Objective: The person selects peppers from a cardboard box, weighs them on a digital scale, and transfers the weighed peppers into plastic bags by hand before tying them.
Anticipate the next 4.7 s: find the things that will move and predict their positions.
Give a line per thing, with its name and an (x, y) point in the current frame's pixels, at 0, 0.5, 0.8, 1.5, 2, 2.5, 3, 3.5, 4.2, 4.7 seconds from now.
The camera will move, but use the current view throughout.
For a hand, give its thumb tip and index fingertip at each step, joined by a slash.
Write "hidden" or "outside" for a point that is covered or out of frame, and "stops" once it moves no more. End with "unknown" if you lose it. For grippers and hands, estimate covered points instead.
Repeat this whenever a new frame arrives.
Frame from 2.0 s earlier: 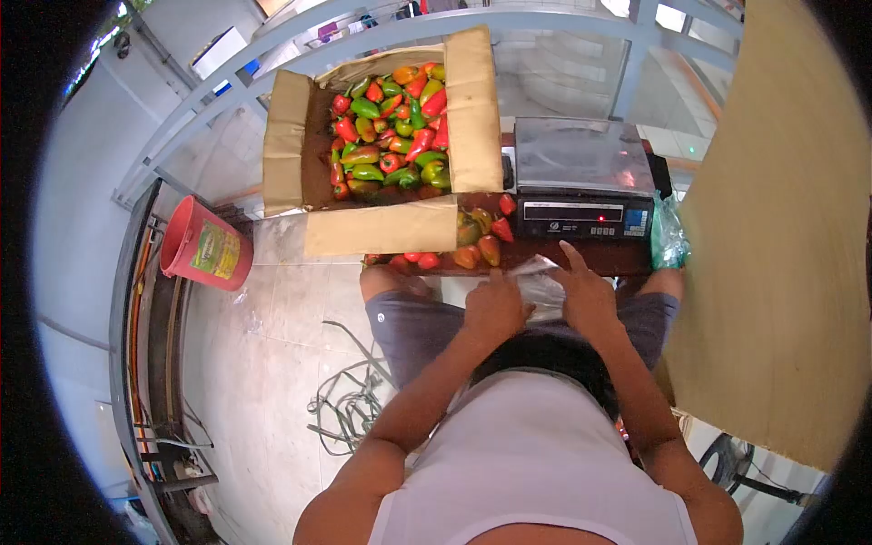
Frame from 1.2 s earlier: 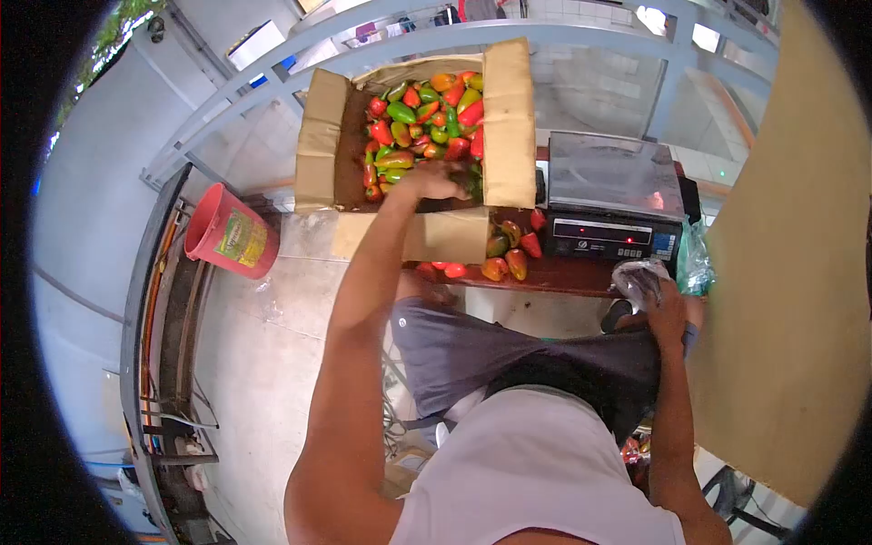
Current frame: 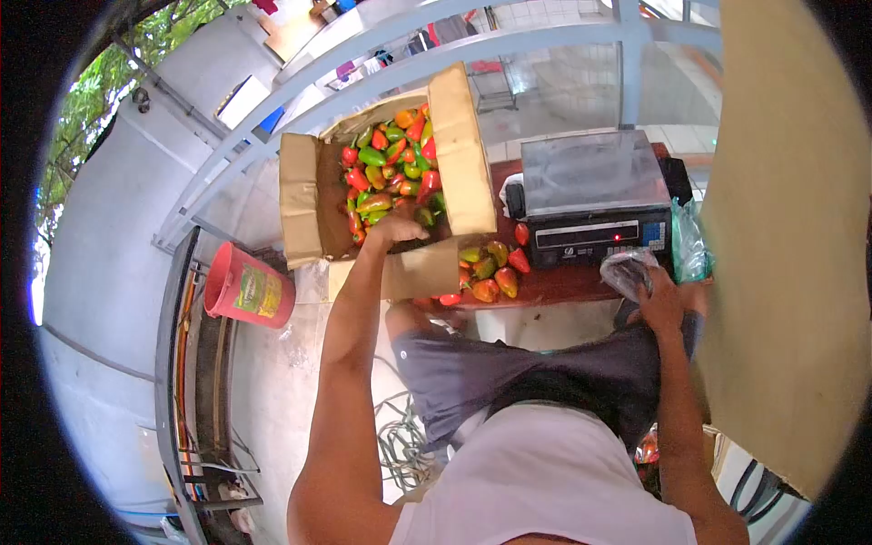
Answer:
yellow-green pepper: hidden (542, 106) (607, 158) (587, 165) (574, 170) stops
olive green pepper: hidden (525, 138) (607, 174) (599, 183) (593, 189) stops
green pepper with dark red patch: hidden (539, 146) (601, 198) (602, 194) (614, 196) stops
orange-green pepper: hidden hidden hidden hidden hidden hidden (393, 158) (574, 210) (559, 193) (559, 193)
left hand: (427, 233)/(421, 205) (555, 176)/(554, 132) (619, 194)/(602, 167) (607, 156)/(597, 136) (439, 153)/(421, 124) (443, 144)/(429, 137) (405, 158)/(405, 155) (565, 233)/(577, 203) (435, 174)/(441, 168) (430, 213)/(415, 194)
right hand: (643, 288)/(650, 268) (636, 290)/(631, 272) (639, 288)/(639, 272) (637, 289)/(634, 269) (634, 293)/(630, 269) (633, 293)/(627, 269) (638, 295)/(634, 273) (633, 289)/(633, 267) (636, 289)/(634, 266) (633, 288)/(626, 269)

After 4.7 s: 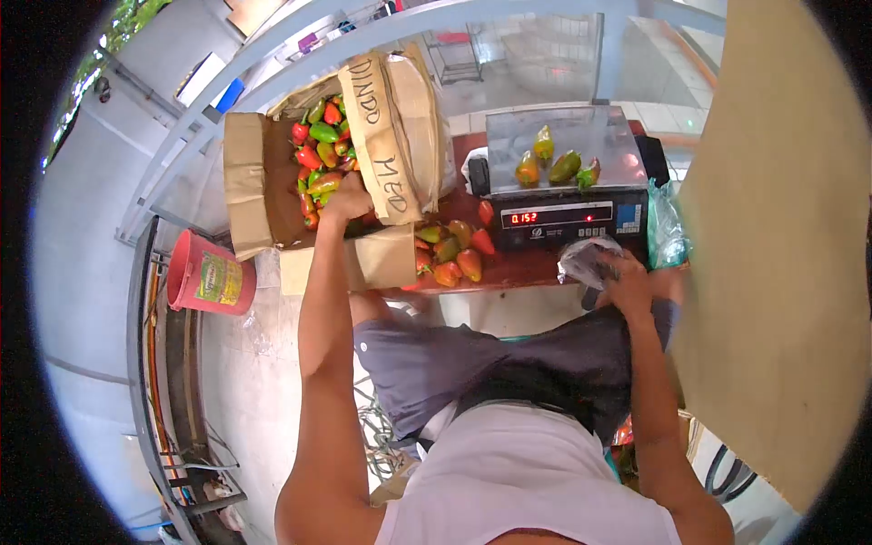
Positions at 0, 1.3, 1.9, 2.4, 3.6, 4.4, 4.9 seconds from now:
red pepper: hidden (501, 123) (365, 129) hidden hidden hidden hidden
left hand: (385, 193)/(369, 172) (495, 149)/(488, 100) (372, 150)/(363, 118) (310, 171)/(317, 169) (506, 172)/(508, 142) (511, 139)/(500, 138) (525, 143)/(508, 138)

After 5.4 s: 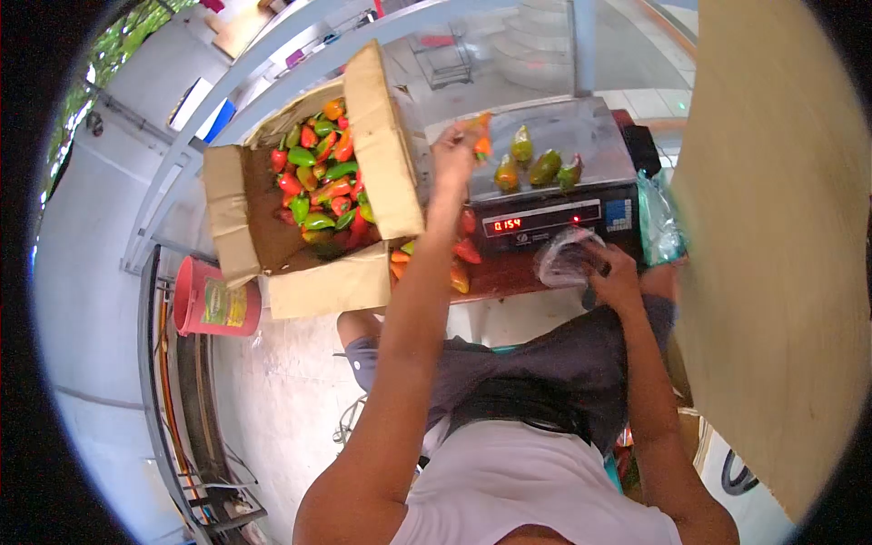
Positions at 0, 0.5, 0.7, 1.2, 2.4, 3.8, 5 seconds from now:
olive green pepper: (545, 168) (545, 168) (545, 168) (545, 168) (545, 168) (298, 200) hidden
long orange pepper: (480, 136) (306, 196) (281, 203) hidden hidden hidden hidden
red-orange pepper with green tip: hidden hidden hidden hidden (552, 124) (542, 148) (542, 148)
left hand: (475, 128)/(479, 126) (309, 213)/(295, 185) (284, 217)/(277, 196) (340, 187)/(334, 190) (554, 132)/(543, 121) (313, 204)/(291, 182) (368, 178)/(356, 177)

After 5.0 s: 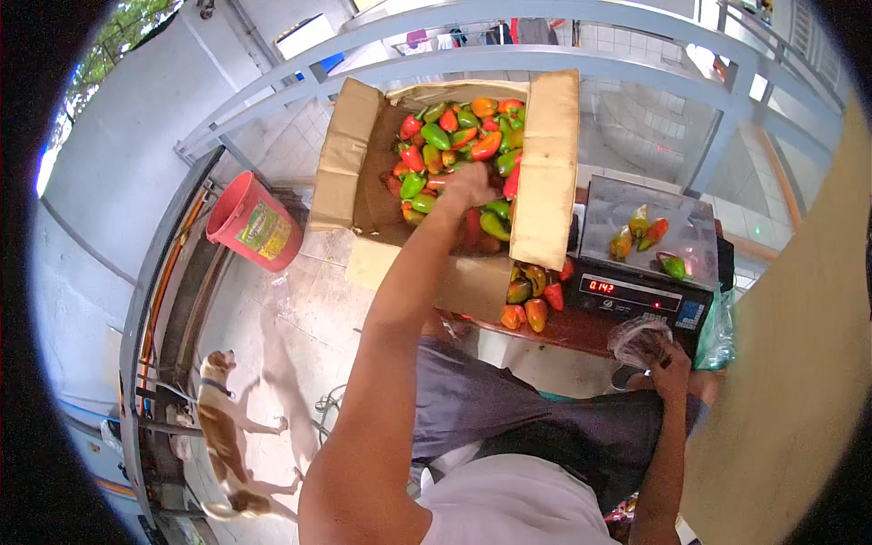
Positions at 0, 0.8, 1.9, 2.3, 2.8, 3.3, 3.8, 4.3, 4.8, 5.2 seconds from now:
orange-green pepper: (620, 244) (620, 244) (620, 244) (620, 244) (620, 244) (620, 244) (620, 244) (617, 247) (613, 251) (636, 331)
slim green pepper: hidden hidden hidden hidden (499, 106) (658, 248) (657, 251) (646, 244) (640, 241) (655, 328)
left hand: (496, 189)/(483, 181) (498, 141)/(492, 122) (487, 142)/(485, 133) (469, 151)/(465, 137) (492, 126)/(485, 103) (651, 264)/(653, 250) (642, 239)/(632, 226) (641, 253)/(630, 243) (634, 239)/(631, 241) (650, 326)/(654, 321)

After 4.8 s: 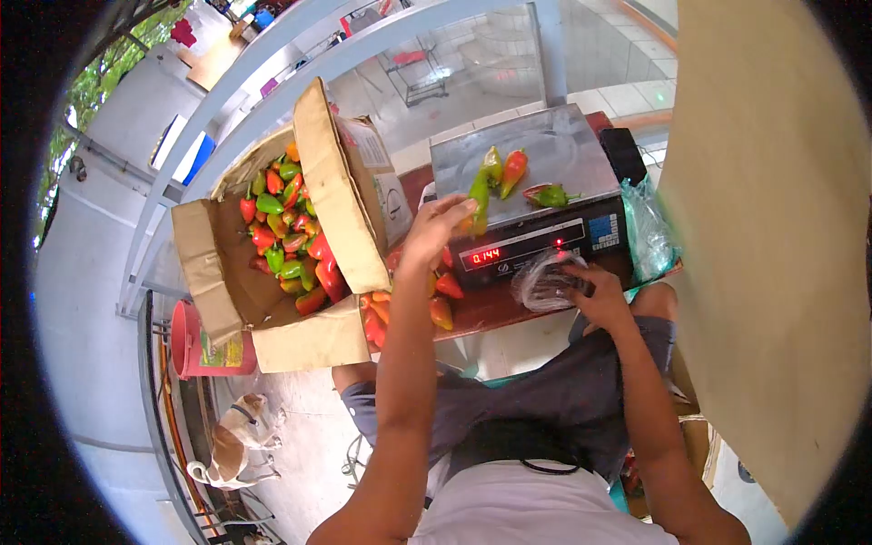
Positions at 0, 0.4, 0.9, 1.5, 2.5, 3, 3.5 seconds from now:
clear plastic bag: (548, 281) (551, 289) (550, 285) (550, 283) (534, 291) (488, 314) (483, 490)
green pepper with dark red patch: (548, 196) (548, 196) (548, 196) (548, 283) hidden hidden hidden
orange-green pepper: (466, 221) (543, 284) hidden hidden hidden hidden hidden
red-orange pepper with green tip: (512, 172) (512, 172) (512, 172) (512, 172) (537, 283) hidden hidden
slim green pepper: (480, 199) (557, 275) (556, 277) hidden hidden hidden hidden
left hand: (471, 201)/(477, 202) (549, 276)/(557, 264) (529, 259)/(538, 248) (535, 294)/(540, 267) (536, 307)/(531, 278) (483, 325)/(477, 285) (472, 467)/(457, 451)
right hand: (568, 295)/(567, 268) (567, 300)/(567, 270) (571, 295)/(569, 260) (566, 301)/(566, 265) (554, 302)/(550, 272) (530, 309)/(524, 299) (475, 515)/(452, 482)

